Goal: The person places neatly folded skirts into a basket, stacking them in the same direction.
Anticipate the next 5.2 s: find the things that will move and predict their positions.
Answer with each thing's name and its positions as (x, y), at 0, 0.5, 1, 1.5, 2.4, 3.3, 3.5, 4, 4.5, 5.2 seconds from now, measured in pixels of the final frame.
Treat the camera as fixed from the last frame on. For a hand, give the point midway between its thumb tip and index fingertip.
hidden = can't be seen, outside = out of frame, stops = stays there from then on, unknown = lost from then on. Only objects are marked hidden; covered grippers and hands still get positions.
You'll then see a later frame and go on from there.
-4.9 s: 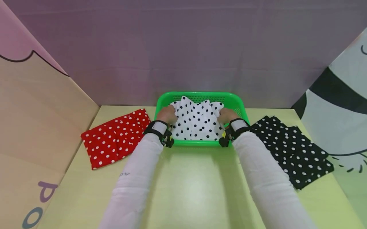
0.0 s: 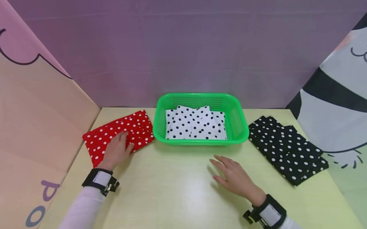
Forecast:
red skirt with white polka dots: (118, 138) (118, 138) (119, 140) (121, 148) (124, 165) (138, 175) (142, 176) (147, 177) (158, 177) (175, 177)
left hand: (131, 141) (125, 142) (126, 148) (125, 157) (127, 176) (140, 188) (144, 188) (149, 189) (146, 184) (150, 185)

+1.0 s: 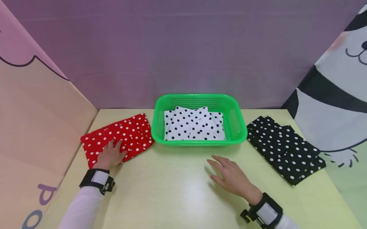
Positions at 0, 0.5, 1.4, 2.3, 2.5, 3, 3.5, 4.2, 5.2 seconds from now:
red skirt with white polka dots: (118, 141) (119, 149) (122, 167) (137, 177) (141, 178) (146, 178) (157, 179) (175, 179) (192, 179)
left hand: (124, 149) (124, 159) (125, 178) (138, 189) (143, 190) (148, 191) (144, 185) (149, 186) (167, 185)

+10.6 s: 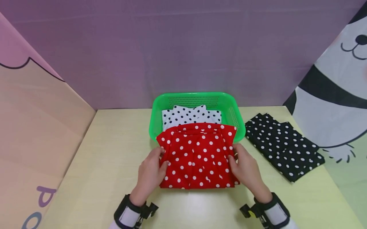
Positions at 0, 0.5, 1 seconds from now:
red skirt with white polka dots: (197, 156) (197, 149) (196, 138)
left hand: (169, 157) (169, 149) (169, 137)
right hand: (230, 152) (230, 143) (228, 131)

